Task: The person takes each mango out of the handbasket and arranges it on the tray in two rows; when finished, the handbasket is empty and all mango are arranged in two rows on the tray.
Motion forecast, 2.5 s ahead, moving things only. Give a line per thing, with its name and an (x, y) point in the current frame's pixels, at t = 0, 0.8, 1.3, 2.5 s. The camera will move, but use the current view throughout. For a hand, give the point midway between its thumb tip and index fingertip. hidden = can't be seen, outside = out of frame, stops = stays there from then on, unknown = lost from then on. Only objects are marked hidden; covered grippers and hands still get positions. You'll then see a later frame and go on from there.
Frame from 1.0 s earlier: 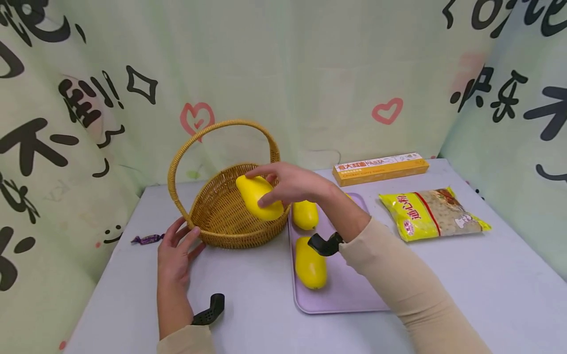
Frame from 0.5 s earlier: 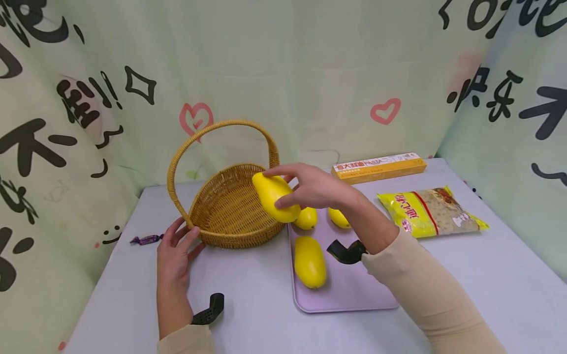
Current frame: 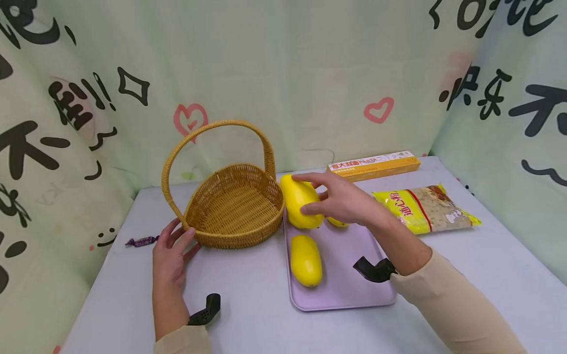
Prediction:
yellow mango: (302, 202) (336, 220) (348, 241) (355, 260)
right hand: (305, 195) (337, 214) (348, 235) (353, 251)

